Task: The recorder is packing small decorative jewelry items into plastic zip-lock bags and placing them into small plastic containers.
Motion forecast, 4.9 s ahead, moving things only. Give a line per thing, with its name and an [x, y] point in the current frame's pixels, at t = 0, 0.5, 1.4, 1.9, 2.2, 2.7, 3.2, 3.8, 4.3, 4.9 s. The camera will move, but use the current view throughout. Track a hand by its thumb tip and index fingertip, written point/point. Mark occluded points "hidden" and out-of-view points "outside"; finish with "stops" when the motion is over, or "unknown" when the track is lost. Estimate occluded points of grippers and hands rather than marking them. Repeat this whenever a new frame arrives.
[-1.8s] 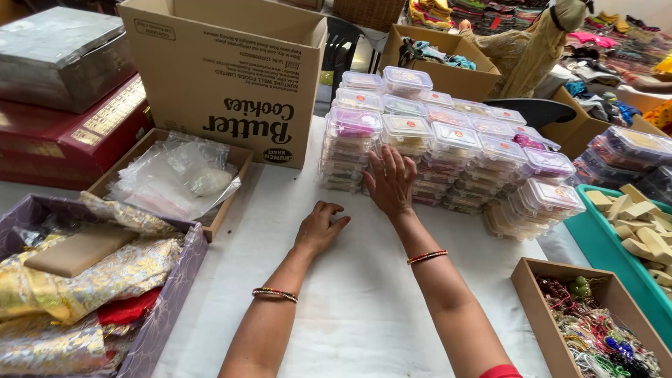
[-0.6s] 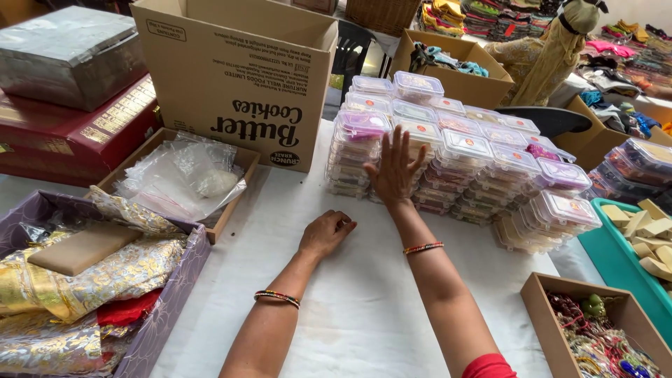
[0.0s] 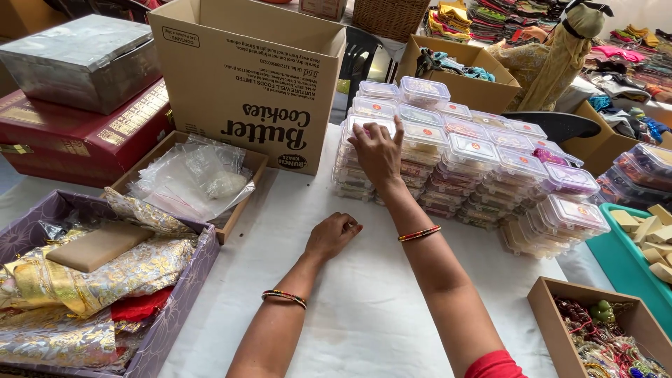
cream bead necklace: hidden hidden hidden hidden hidden hidden [619, 324] [531, 226] [375, 237] [359, 242]
left hand: [362, 227]/[353, 229] [363, 227]/[353, 228] [356, 235]/[351, 229] [352, 234]/[347, 228] [352, 234]/[347, 229] [352, 236]/[347, 230] [353, 237]/[349, 232] [362, 235]/[358, 228] [362, 211]/[367, 219] [359, 212]/[366, 220]
right hand: [349, 139]/[354, 127] [349, 139]/[352, 124] [607, 304]/[625, 287] [602, 347]/[605, 335] [636, 327]/[639, 320] [582, 339]/[587, 328] [643, 317]/[643, 316] [566, 195]/[562, 188] [408, 215]/[406, 216] [366, 228]/[367, 229]

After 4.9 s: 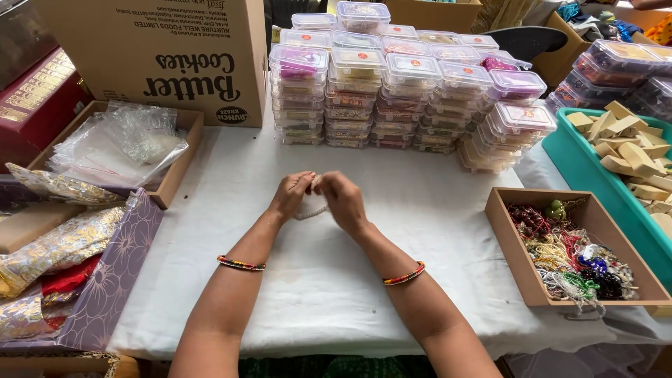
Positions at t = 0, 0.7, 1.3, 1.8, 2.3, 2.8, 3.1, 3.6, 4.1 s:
cream bead necklace: [312, 204] [310, 185] [311, 174] [318, 175] [325, 190] [320, 173] [317, 175] [317, 180] [321, 183]
left hand: [309, 173]/[320, 180] [302, 168]/[318, 162] [298, 164]/[321, 165] [318, 182]/[324, 167] [322, 174]/[326, 191] [319, 184]/[329, 162] [321, 182]/[326, 167] [318, 192]/[331, 179] [320, 194]/[333, 183]
right hand: [313, 187]/[315, 188] [314, 195]/[317, 193] [322, 186]/[325, 186] [323, 188]/[323, 185] [330, 179]/[331, 174] [327, 187]/[336, 180] [320, 192]/[327, 183] [323, 201]/[320, 167] [325, 202]/[323, 170]

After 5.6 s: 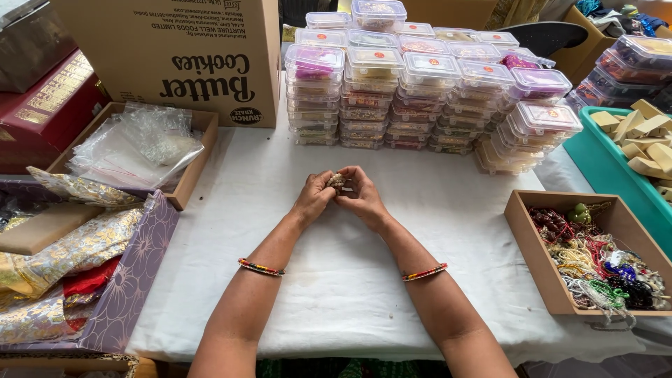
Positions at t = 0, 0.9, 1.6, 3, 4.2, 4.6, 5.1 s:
small clear zip-lock bag: hidden hidden hidden hidden [300, 176] [256, 134] [296, 168]
left hand: [330, 191]/[337, 186] [332, 191]/[339, 179] [333, 181]/[335, 171] [286, 163]/[289, 151] [298, 192]/[296, 187] [256, 145]/[252, 136] [310, 187]/[312, 179]
right hand: [335, 196]/[337, 173] [333, 195]/[334, 175] [339, 185]/[334, 173] [336, 184]/[341, 181] [343, 180]/[348, 177] stops

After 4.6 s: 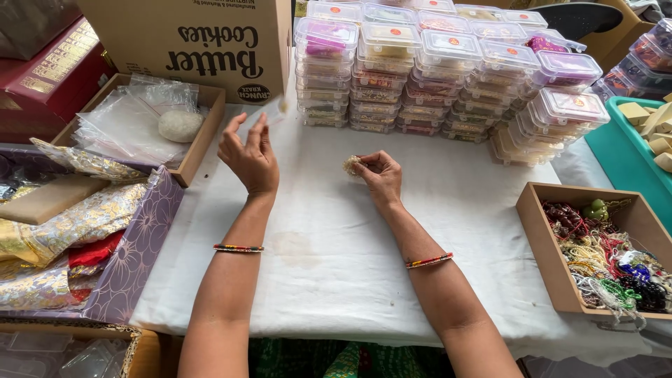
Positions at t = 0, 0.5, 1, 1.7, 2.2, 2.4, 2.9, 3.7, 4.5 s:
cream bead necklace: [353, 165] [354, 165] [354, 166] [339, 165] [344, 176] [343, 177] [339, 178] [351, 158] [332, 192]
small clear zip-lock bag: [266, 114] [306, 152] [309, 150] [325, 154] [330, 155] [328, 157] [324, 153] [333, 157] [314, 169]
left hand: [265, 125]/[261, 116] [320, 172]/[322, 164] [318, 174]/[322, 174] [329, 185]/[333, 169] [338, 181]/[346, 169] [340, 183]/[349, 171] [332, 182]/[344, 167] [336, 152]/[346, 165] [302, 140]/[290, 124]
right hand: [354, 163]/[360, 161] [355, 163]/[362, 161] [355, 164]/[361, 161] [341, 171]/[345, 168] [343, 178]/[344, 174] [349, 176]/[349, 176] [343, 180]/[345, 174] [353, 165]/[355, 159] [322, 200]/[321, 186]

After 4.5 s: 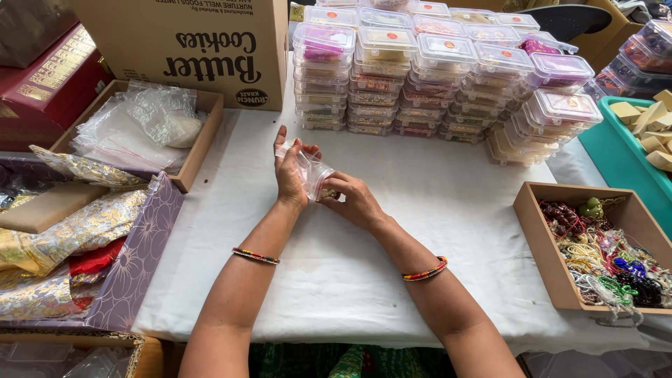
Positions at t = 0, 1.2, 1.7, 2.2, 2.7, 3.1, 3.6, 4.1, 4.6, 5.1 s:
cream bead necklace: [329, 193] [350, 170] [351, 168] [323, 178] [329, 179] [333, 180] [338, 181] [349, 174] [350, 180] [304, 153]
small clear zip-lock bag: [310, 171] [303, 154] [290, 156] [325, 163] [329, 161] [326, 160] [336, 171] [346, 159] [350, 159] [322, 131]
left hand: [298, 142]/[285, 126] [296, 145]/[291, 117] [311, 189]/[312, 172] [325, 186]/[332, 174] [320, 178]/[332, 167] [316, 177]/[333, 168] [343, 171]/[337, 147] [336, 169]/[323, 134] [345, 178]/[351, 155] [297, 146]/[298, 142]
right hand: [319, 202]/[317, 187] [342, 176]/[343, 163] [343, 174]/[344, 162] [329, 183]/[325, 175] [329, 187]/[325, 176] [321, 195]/[330, 183] [335, 175]/[338, 170] [360, 147]/[365, 144] [363, 144]/[366, 136] [357, 156]/[361, 147]

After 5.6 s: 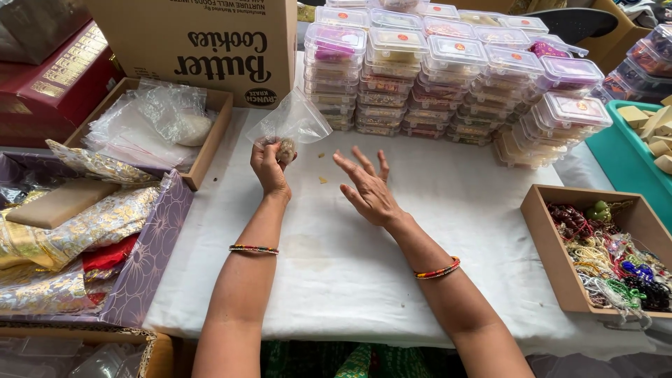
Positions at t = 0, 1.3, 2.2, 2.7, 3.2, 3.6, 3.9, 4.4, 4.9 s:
cream bead necklace: [285, 151] [320, 160] [334, 174] [358, 185] [368, 198] [335, 176] [335, 176] [332, 177] [327, 167]
small clear zip-lock bag: [291, 124] [341, 142] [354, 165] [359, 174] [371, 173] [353, 168] [355, 167] [356, 172] [352, 163]
left hand: [276, 143]/[276, 139] [318, 155]/[321, 150] [329, 165]/[332, 161] [357, 183]/[333, 141] [360, 190]/[360, 169] [326, 158]/[333, 155] [338, 164]/[335, 150] [335, 168]/[342, 162] [347, 182]/[341, 157]
right hand: [339, 185]/[333, 156] [351, 160]/[379, 125] [375, 164]/[374, 158] [378, 162]/[377, 159] [388, 152]/[386, 151] [376, 162]/[377, 159] [379, 162]/[379, 156] [385, 163]/[378, 160] [378, 162]/[376, 152]

